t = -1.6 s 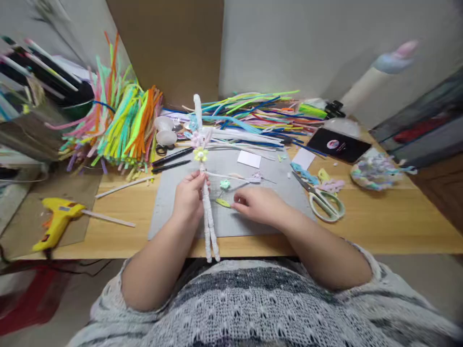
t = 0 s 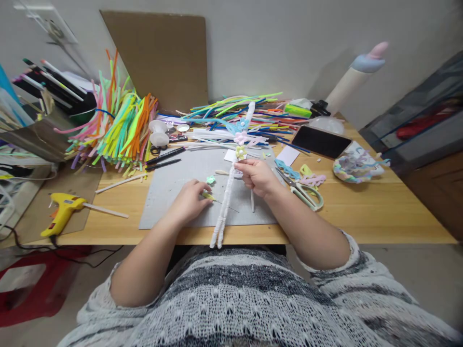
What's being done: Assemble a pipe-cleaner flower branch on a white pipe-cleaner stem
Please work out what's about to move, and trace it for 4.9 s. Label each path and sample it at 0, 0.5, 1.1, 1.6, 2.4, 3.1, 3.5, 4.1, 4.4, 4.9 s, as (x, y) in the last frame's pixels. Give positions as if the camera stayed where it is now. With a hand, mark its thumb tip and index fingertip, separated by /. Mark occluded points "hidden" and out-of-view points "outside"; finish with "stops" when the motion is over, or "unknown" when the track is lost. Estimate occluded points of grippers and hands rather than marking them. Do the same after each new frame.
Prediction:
white pipe-cleaner stem with flowers: (234, 170) (226, 172) (213, 169) (210, 170) (212, 171) (211, 171) (211, 170) (212, 171) (217, 169) (218, 170)
yellow-green pipe-cleaner leaf: (207, 195) (189, 176) (201, 162) (201, 161) (204, 159) (202, 158) (202, 159) (202, 158) (208, 152) (210, 153)
left hand: (211, 199)/(211, 194) (201, 186)/(199, 183) (212, 169)/(210, 165) (213, 169)/(211, 169) (212, 168)/(211, 165) (211, 167)/(211, 169) (212, 168)/(210, 168) (209, 165)/(209, 166) (218, 176)/(213, 175) (214, 187)/(222, 185)
right hand: (234, 165)/(238, 166) (225, 169)/(228, 171) (212, 167)/(215, 171) (210, 171)/(211, 174) (210, 172)/(210, 175) (210, 172)/(214, 176) (209, 172)/(212, 174) (210, 174)/(211, 173) (214, 167)/(221, 171) (215, 166)/(221, 171)

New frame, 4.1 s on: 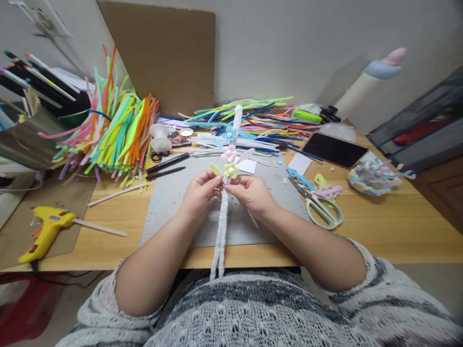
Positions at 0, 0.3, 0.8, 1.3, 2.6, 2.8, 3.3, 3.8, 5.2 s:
white pipe-cleaner stem with flowers: (226, 184) (232, 182) stops
yellow-green pipe-cleaner leaf: (216, 170) (223, 164) (226, 164) (225, 166) (224, 166) (225, 166) (228, 166) (228, 167) (233, 165)
left hand: (223, 178)/(222, 179) (234, 191)/(228, 189) (230, 203)/(239, 200) (225, 209)/(236, 206) (235, 186)/(228, 183) (234, 185)/(229, 181) (239, 191)/(232, 182) (240, 191)/(229, 183) (240, 187)/(234, 185)
right hand: (225, 188)/(224, 186) (229, 180)/(235, 184) (231, 179)/(236, 183) (230, 181)/(234, 185) (231, 185)/(229, 186) (233, 185)/(228, 185) (234, 187)/(232, 187) (235, 185)/(236, 191) (235, 183)/(238, 192)

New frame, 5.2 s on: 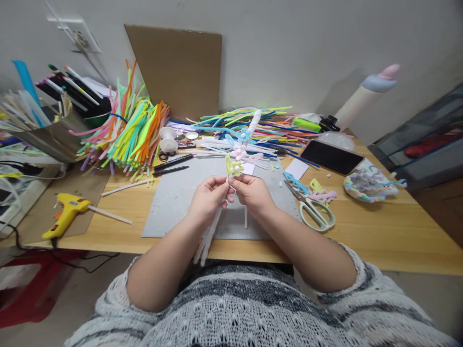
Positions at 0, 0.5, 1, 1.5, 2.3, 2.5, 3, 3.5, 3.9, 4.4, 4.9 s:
white pipe-cleaner stem with flowers: (229, 180) (229, 182) (224, 178) (219, 181) (220, 183) (220, 183) (221, 183) (221, 182) (218, 180) (223, 185) (219, 184)
yellow-green pipe-cleaner leaf: (229, 164) (226, 164) (223, 161) (221, 169) (215, 173) (215, 174) (218, 172) (218, 168) (212, 164) (219, 169) (215, 166)
left hand: (234, 184)/(229, 182) (235, 184)/(233, 187) (228, 180)/(223, 185) (221, 184)/(217, 191) (221, 187)/(217, 193) (223, 187)/(217, 192) (223, 187)/(218, 194) (223, 186)/(220, 191) (220, 183)/(216, 188) (226, 187)/(221, 191) (221, 185)/(224, 187)
right hand: (228, 179)/(232, 188) (230, 178)/(231, 183) (230, 180)/(233, 187) (217, 158)/(219, 159) (211, 163)/(216, 168) (209, 165)/(214, 167) (218, 162)/(222, 167) (214, 157)/(218, 160) (277, 101)/(268, 101) (243, 124)/(247, 129) (239, 120)/(242, 127)

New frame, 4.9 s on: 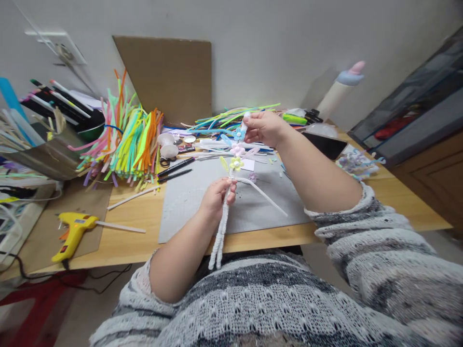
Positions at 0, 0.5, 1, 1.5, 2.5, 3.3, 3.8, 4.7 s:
white pipe-cleaner stem with flowers: (230, 180) (229, 176) (223, 176) (225, 177) (221, 169) (241, 198) (222, 184) (240, 208)
yellow-green pipe-cleaner leaf: (224, 164) (221, 161) (213, 161) (216, 160) (211, 156) (268, 208) (213, 165) (259, 217)
left hand: (233, 181)/(235, 183) (231, 179)/(229, 183) (225, 177)/(222, 181) (228, 177)/(224, 183) (224, 174)/(225, 177) (240, 211)/(245, 210) (220, 194)/(224, 202) (230, 219)/(232, 214)
right hand: (241, 119)/(244, 126) (245, 107)/(242, 118) (227, 174)/(226, 174) (224, 174)/(224, 177) (241, 177)/(238, 180) (234, 138)/(237, 153) (232, 199)/(224, 201) (241, 191)/(234, 193)

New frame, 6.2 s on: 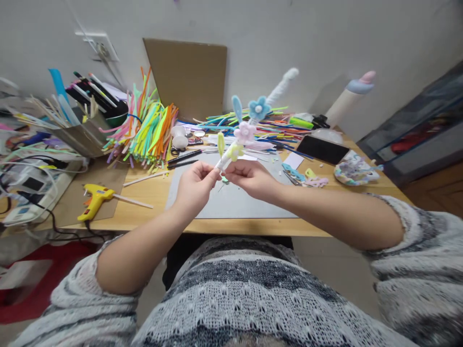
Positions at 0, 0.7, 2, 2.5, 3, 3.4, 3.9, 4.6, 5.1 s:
white pipe-cleaner stem with flowers: (221, 166) (233, 194) (231, 157) (234, 161) (238, 162) (237, 161) (238, 160) stops
yellow-green pipe-cleaner leaf: (221, 144) (256, 209) (223, 142) (224, 145) stops
left hand: (220, 170)/(217, 176) (228, 195)/(229, 198) unknown
right hand: (226, 176)/(226, 182) (235, 177)/(238, 179) (230, 161)/(227, 170) (234, 162)/(231, 171) (238, 164)/(234, 172) (238, 165)/(233, 172) (240, 164)/(234, 172) (242, 162)/(235, 170) (243, 161)/(237, 169)

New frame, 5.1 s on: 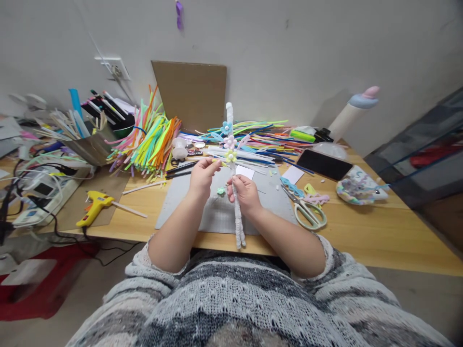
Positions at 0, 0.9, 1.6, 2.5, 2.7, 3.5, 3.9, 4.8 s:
white pipe-cleaner stem with flowers: (234, 174) (230, 174) (230, 175) (231, 175) (231, 176) (225, 177) stops
yellow-green pipe-cleaner leaf: (219, 158) hidden hidden hidden hidden (213, 167) stops
left hand: (221, 161)/(219, 163) (232, 159)/(227, 159) (232, 161)/(228, 160) (231, 160)/(228, 163) (232, 160)/(228, 163) (218, 147)/(214, 150) (216, 147)/(210, 151) (218, 146)/(216, 146)
right hand: (234, 176)/(229, 183) (231, 180)/(226, 187) (229, 179)/(226, 186) (229, 179)/(227, 186) stops

